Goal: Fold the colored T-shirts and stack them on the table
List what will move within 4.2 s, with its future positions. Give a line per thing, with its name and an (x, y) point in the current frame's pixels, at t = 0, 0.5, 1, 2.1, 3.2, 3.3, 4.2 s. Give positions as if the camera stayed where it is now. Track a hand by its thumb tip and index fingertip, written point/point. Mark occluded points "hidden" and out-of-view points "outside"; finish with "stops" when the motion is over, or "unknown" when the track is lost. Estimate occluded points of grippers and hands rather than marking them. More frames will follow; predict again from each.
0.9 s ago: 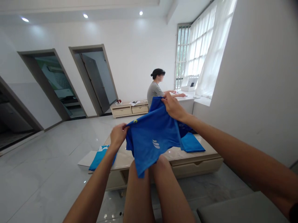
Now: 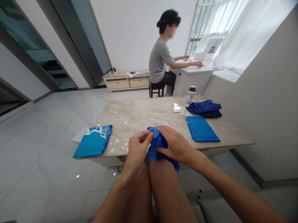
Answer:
blue Yantai Marathon T-shirt: (158, 145) (161, 134) (167, 125) (160, 134) (163, 131) (158, 130) (158, 153)
left hand: (155, 131)/(155, 133) (135, 129)/(136, 131) (106, 106)/(99, 114) (160, 116)/(155, 114) (44, 112)/(52, 105) unknown
right hand: (154, 147)/(150, 133) (182, 109)/(182, 120) (239, 54)/(240, 70) (176, 160)/(173, 152) (246, 85)/(234, 78) (243, 91)/(233, 85) (225, 120)/(217, 122)

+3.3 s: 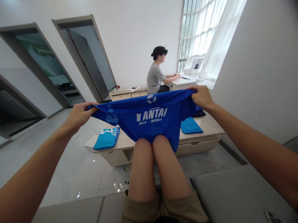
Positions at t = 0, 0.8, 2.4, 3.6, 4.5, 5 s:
blue Yantai Marathon T-shirt: (151, 116) (151, 127) (183, 115) (152, 122) (151, 138) (151, 139)
right hand: (187, 91)/(184, 89) (186, 107)/(185, 110) (187, 80)/(191, 89) (196, 104)/(196, 105) (160, 132)/(160, 129) (160, 133)/(161, 129)

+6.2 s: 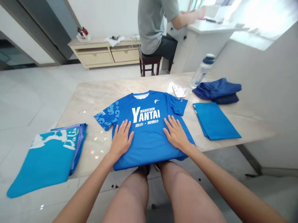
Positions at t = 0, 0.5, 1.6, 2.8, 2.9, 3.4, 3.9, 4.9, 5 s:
blue Yantai Marathon T-shirt: (147, 129) (152, 133) (150, 130) (149, 141) (150, 143) (149, 143) (150, 143) (144, 120) (145, 124)
left hand: (133, 132)/(132, 121) (131, 145)/(129, 132) (104, 114)/(102, 114) (133, 146)/(134, 133) (133, 147)/(135, 135) (126, 132)/(126, 123) (125, 132)/(120, 128) (112, 88)/(108, 87) (109, 97)/(107, 96)
right hand: (164, 129)/(163, 119) (189, 142)/(188, 142) (190, 103)/(192, 103) (167, 140)/(165, 129) (167, 141)/(164, 130) (171, 123)/(167, 117) (170, 123)/(173, 119) (163, 83)/(161, 83) (167, 91)/(165, 91)

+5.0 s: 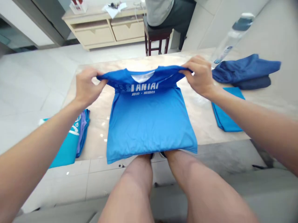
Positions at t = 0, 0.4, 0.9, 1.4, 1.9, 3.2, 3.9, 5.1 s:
blue Yantai Marathon T-shirt: (149, 111) (151, 128) (150, 126) (149, 131) (149, 120) (149, 114) (154, 118) (144, 127)
left hand: (108, 80)/(105, 78) (110, 127)/(112, 127) (122, 146)/(125, 143) (116, 156)/(123, 153) (128, 123)/(126, 111) (192, 127)/(181, 122) (197, 132)/(194, 132) (136, 134)/(132, 125)
right hand: (178, 71)/(176, 72) (189, 126)/(182, 125) (182, 144)/(178, 141) (189, 157)/(185, 154) (169, 121)/(167, 109) (207, 107)/(199, 105) (188, 108)/(190, 115) (147, 101)/(144, 96)

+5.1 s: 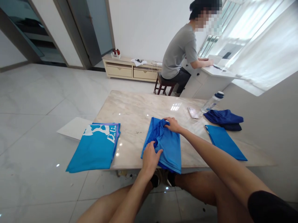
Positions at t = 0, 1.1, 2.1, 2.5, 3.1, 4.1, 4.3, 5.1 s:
blue Yantai Marathon T-shirt: (163, 145) (159, 141) (154, 142) (155, 141) (157, 140) stops
left hand: (159, 149)/(155, 141) (147, 147)/(147, 150) (135, 149)/(131, 153) (147, 169)/(150, 161) (156, 161)/(157, 160) (160, 160)/(160, 159) stops
right hand: (165, 125)/(163, 121) (148, 115)/(148, 117) (164, 123)/(163, 124) (158, 171)/(160, 163) (159, 164)/(160, 160) (166, 162)/(164, 161) (164, 161)/(165, 158) (165, 165)/(165, 164)

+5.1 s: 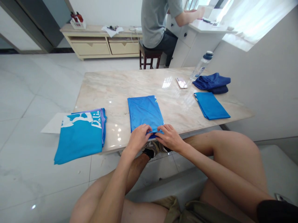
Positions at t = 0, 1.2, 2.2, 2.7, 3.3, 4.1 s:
left hand: (151, 133)/(151, 132) (138, 139)/(140, 140) (136, 129)/(135, 133) (133, 131)/(133, 136) (144, 130)/(142, 122) (136, 111)/(132, 118)
right hand: (156, 137)/(156, 137) (157, 136)/(155, 137) (132, 111)/(134, 114) (134, 100)/(135, 99) (150, 129)/(150, 119) (156, 112)/(157, 113)

